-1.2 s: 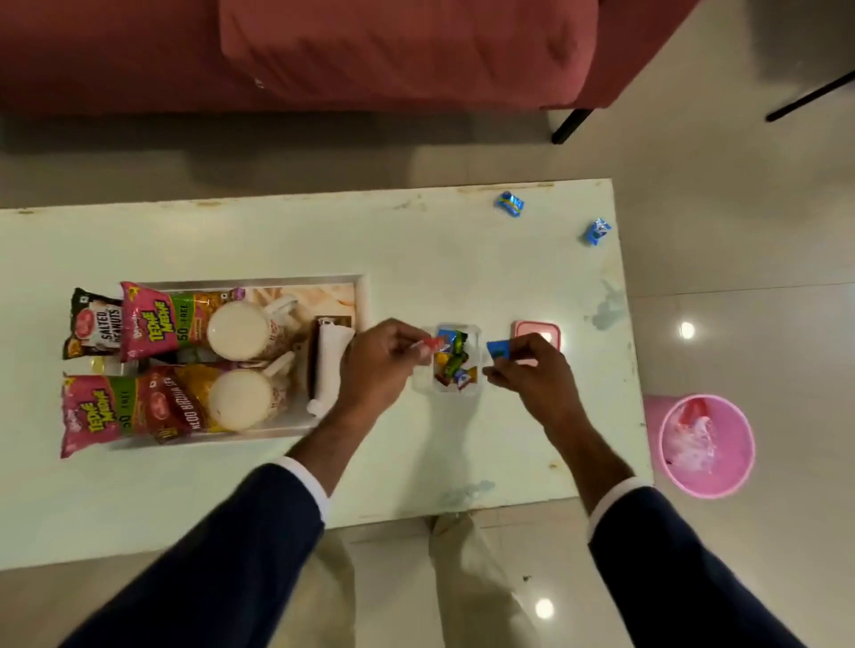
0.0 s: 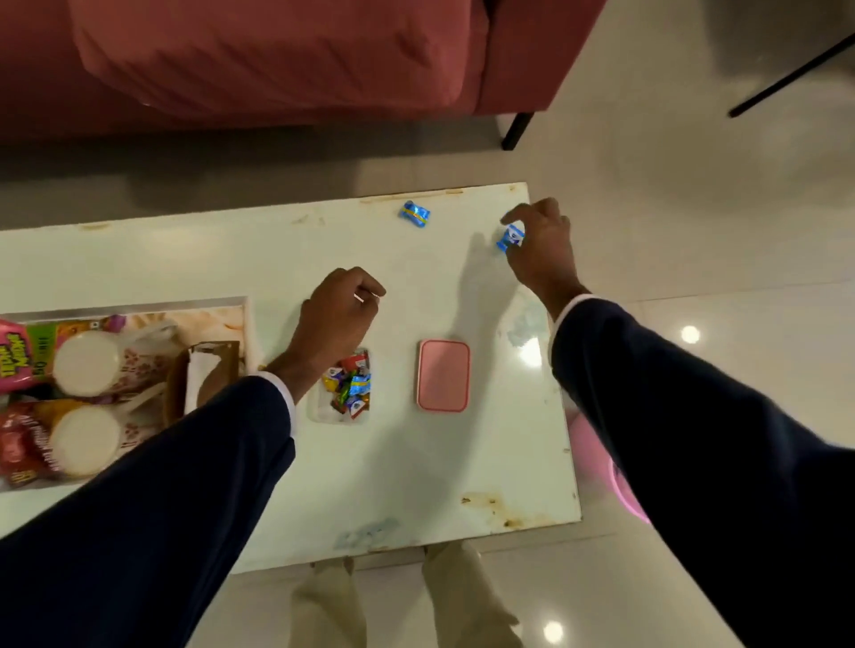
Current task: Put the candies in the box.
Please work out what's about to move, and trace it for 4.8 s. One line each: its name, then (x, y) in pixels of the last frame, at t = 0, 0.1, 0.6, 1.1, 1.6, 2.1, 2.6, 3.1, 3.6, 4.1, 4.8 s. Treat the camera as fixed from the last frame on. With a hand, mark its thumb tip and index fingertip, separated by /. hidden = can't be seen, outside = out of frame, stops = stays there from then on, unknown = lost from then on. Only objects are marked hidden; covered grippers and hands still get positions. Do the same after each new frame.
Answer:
blue and white wrapped candy: (512, 236) (508, 238) (536, 346) (491, 332) (341, 391) hidden hidden hidden hidden hidden hidden
blue and yellow wrapped candy: (415, 214) (415, 214) (423, 213) (400, 262) (328, 406) hidden hidden hidden hidden hidden hidden
pink plastic lid: (442, 375) (442, 375) (442, 375) (442, 375) (442, 375) (434, 367) (415, 353) (342, 394) (344, 383) (344, 382) (320, 381)
left hand: (370, 300)/(382, 297) (386, 292)/(393, 282) (421, 220)/(427, 193) (406, 275)/(406, 263) (335, 414)/(322, 404) (314, 414)/(307, 382) (304, 411)/(292, 376) (318, 403)/(308, 370) (319, 398)/(313, 350) (316, 408)/(311, 342) (288, 409)/(275, 349)
right hand: (525, 249)/(511, 223) (516, 248)/(498, 227) (518, 367)/(530, 358) (474, 352)/(493, 344) (360, 399)/(367, 392) (413, 385)/(444, 360) (386, 377)/(424, 344) (348, 398)/(363, 389) (364, 390)/(367, 348) (373, 412)/(371, 339) (349, 413)/(344, 335)

